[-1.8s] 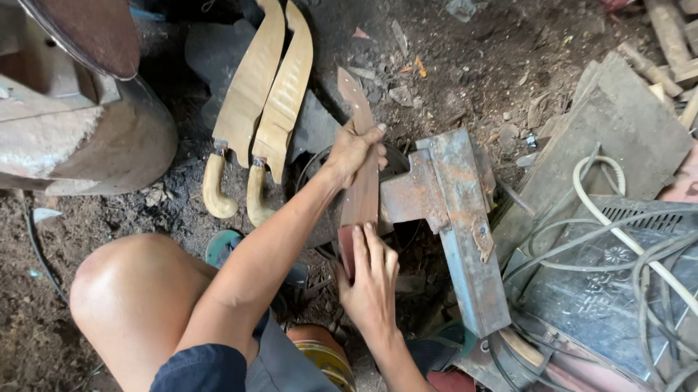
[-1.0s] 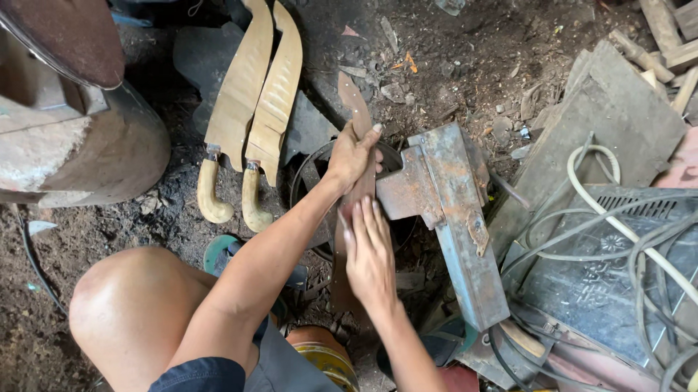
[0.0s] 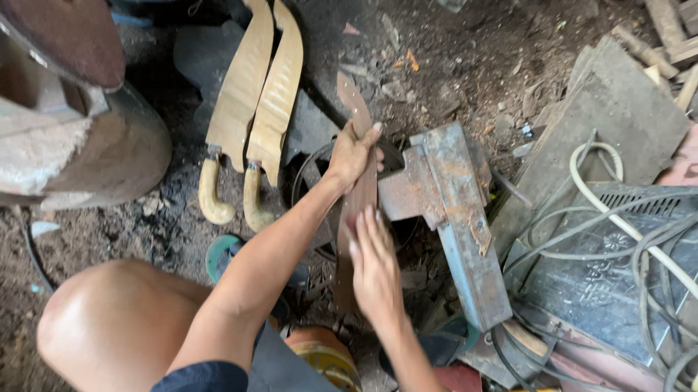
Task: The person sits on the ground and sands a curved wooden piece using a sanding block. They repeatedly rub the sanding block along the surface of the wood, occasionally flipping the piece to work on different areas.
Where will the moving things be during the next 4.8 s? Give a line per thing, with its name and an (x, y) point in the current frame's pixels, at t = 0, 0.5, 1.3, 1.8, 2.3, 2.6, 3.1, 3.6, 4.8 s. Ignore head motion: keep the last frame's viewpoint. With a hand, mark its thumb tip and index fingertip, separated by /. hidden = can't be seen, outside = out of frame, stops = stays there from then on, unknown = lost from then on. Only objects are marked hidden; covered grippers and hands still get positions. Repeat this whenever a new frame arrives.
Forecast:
curved dark brown wooden sheath: (360, 194) (360, 201) (360, 191) (351, 203) (358, 202) (352, 224) (363, 208) (355, 212) (361, 196)
reddish sanding block: (354, 229) (352, 251) (356, 216) (361, 219) (336, 232) (369, 222) (379, 242) (368, 249) (366, 291)
left hand: (379, 124)/(371, 122) (379, 125)/(371, 123) (369, 128)/(352, 123) (360, 295)/(348, 251) (352, 314)/(346, 276) (344, 319)/(333, 278) (348, 269)/(343, 260) (330, 262)/(344, 262) (367, 133)/(355, 121)
right hand: (354, 245)/(362, 217) (355, 259)/(361, 231) (361, 227)/(367, 201) (354, 231)/(363, 205) (341, 262)/(332, 233) (373, 249)/(371, 215) (375, 267)/(381, 235) (375, 258)/(375, 223) (374, 309)/(376, 276)

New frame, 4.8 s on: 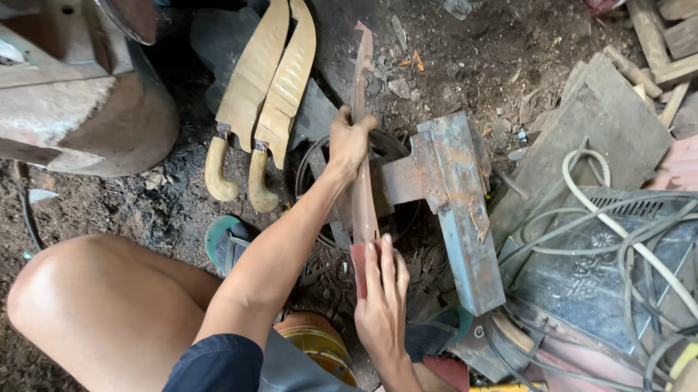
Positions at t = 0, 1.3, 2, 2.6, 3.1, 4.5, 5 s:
curved dark brown wooden sheath: (361, 182) (362, 176) (361, 183) (365, 174) (362, 162) (363, 181) (363, 186)
reddish sanding block: (361, 267) (350, 229) (356, 288) (359, 200) (356, 182) (364, 259) (365, 305)
right hand: (367, 285)/(373, 251) (354, 259)/(361, 226) (358, 296)/(363, 261) (360, 215)/(370, 183) (362, 208)/(368, 177) (366, 273)/(373, 239) (371, 295)/(376, 265)

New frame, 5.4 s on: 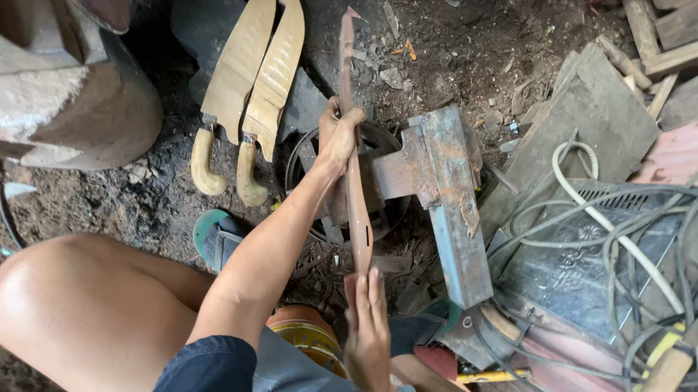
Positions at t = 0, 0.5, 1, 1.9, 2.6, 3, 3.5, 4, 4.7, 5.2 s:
curved dark brown wooden sheath: (354, 176) (355, 178) (364, 163) (360, 194) (357, 215) (358, 221) (358, 220) (359, 221) (338, 239) (337, 228)
reddish sanding block: (352, 296) (355, 260) (364, 201) (347, 220) (349, 151) (349, 159) (352, 201) (353, 213) (334, 277) (326, 248)
left hand: (362, 110)/(355, 104) (364, 121)/(355, 108) (352, 115)/(352, 118) (339, 254)/(365, 270) (340, 253)/(364, 283) (337, 257)/(363, 283) (338, 257)/(360, 274) (340, 262)/(357, 277) (302, 275)/(335, 281) (306, 283)/(336, 285)
right hand: (356, 285)/(363, 251) (351, 280)/(363, 245) (364, 231)/(373, 184) (346, 238)/(363, 199) (348, 169)/(363, 135) (350, 173)/(358, 138) (351, 218)/(366, 179) (351, 235)/(364, 201) (336, 296)/(345, 261) (329, 255)/(337, 221)

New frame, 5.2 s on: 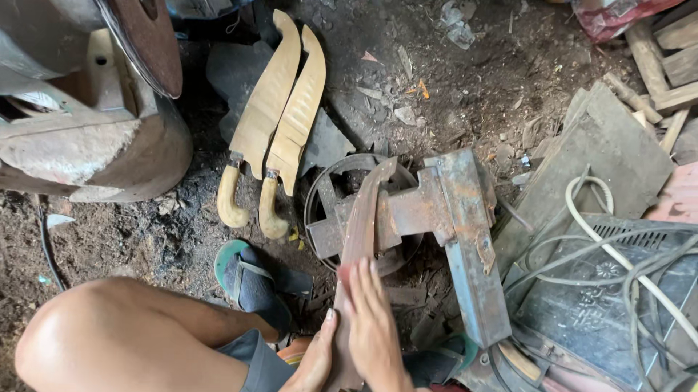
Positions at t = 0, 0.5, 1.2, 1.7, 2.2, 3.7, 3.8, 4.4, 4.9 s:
curved dark brown wooden sheath: (354, 259) (357, 265) (359, 272) stops
reddish sanding block: (347, 282) (353, 295) (361, 204) (352, 204) (355, 185) (353, 203) (363, 172) (351, 227) (354, 180)
left hand: (325, 314)/(354, 317) (333, 309)/(355, 308) (339, 304)/(371, 325) (335, 290)/(372, 318) (338, 297)/(371, 324) (343, 252)/(362, 269) (344, 254)/(357, 273) (343, 244)/(366, 252) (339, 248)/(368, 273)
right hand: (350, 289)/(357, 256) (354, 308)/(361, 274) (358, 220)/(367, 194) (346, 215)/(348, 187) (349, 197)/(356, 172) (351, 218)/(359, 192) (359, 184)/(369, 164) (352, 233)/(362, 207) (354, 198)/(363, 177)

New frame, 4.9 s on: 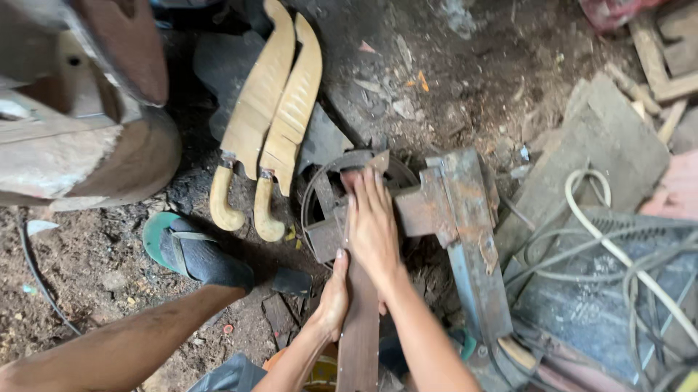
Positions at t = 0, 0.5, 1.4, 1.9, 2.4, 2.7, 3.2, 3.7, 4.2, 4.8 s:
reddish sanding block: (351, 184) (353, 177) (353, 205) (352, 200) (343, 191) (349, 207) (347, 243) (350, 224) (358, 199) (350, 215)
left hand: (337, 255)/(367, 277) (337, 253)/(367, 271) (337, 254)/(362, 264) (339, 248)/(361, 254) (339, 250)/(373, 272) (342, 246)/(367, 253) (338, 247)/(362, 250) (338, 252)/(372, 269) (340, 252)/(369, 271) (338, 252)/(364, 265)
right hand: (352, 203)/(360, 181) (352, 200)/(360, 179) (354, 210)/(363, 188) (357, 196)/(366, 173) (348, 199)/(354, 178) (352, 229)/(355, 203) (349, 246)/(350, 219) (355, 235)/(354, 212) (363, 227)/(366, 204) (358, 226)/(359, 200)

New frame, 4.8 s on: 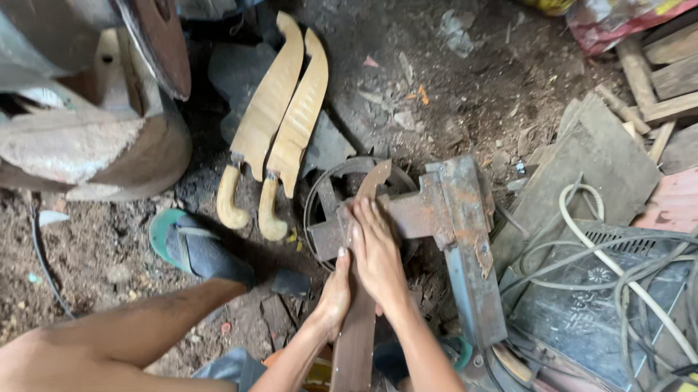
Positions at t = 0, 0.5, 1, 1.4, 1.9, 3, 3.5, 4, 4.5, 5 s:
curved dark brown wooden sheath: (359, 285) (353, 283) (352, 285) (346, 290) (346, 263) (347, 260) (349, 255) (348, 253) (345, 262) (339, 262)
reddish sanding block: (351, 213) (384, 206) (351, 216) (350, 243) (313, 294) (332, 237) (365, 170) (366, 172) (361, 180) (341, 261)
left hand: (339, 250)/(363, 266) (345, 253)/(368, 277) (347, 253)/(359, 262) (343, 255)/(364, 265) (317, 274)/(351, 291) (347, 337)/(344, 293) (340, 337)/(345, 298) (339, 338)/(346, 298) (341, 337)/(349, 308) (340, 339)/(348, 317)
right hand: (358, 224)/(360, 200) (392, 216)/(385, 196) (360, 241)/(355, 219) (356, 271)/(344, 246) (320, 326)/(304, 303) (339, 247)/(331, 225) (366, 175)/(368, 157) (373, 179)/(375, 163) (356, 180)/(364, 162) (346, 270)/(343, 244)

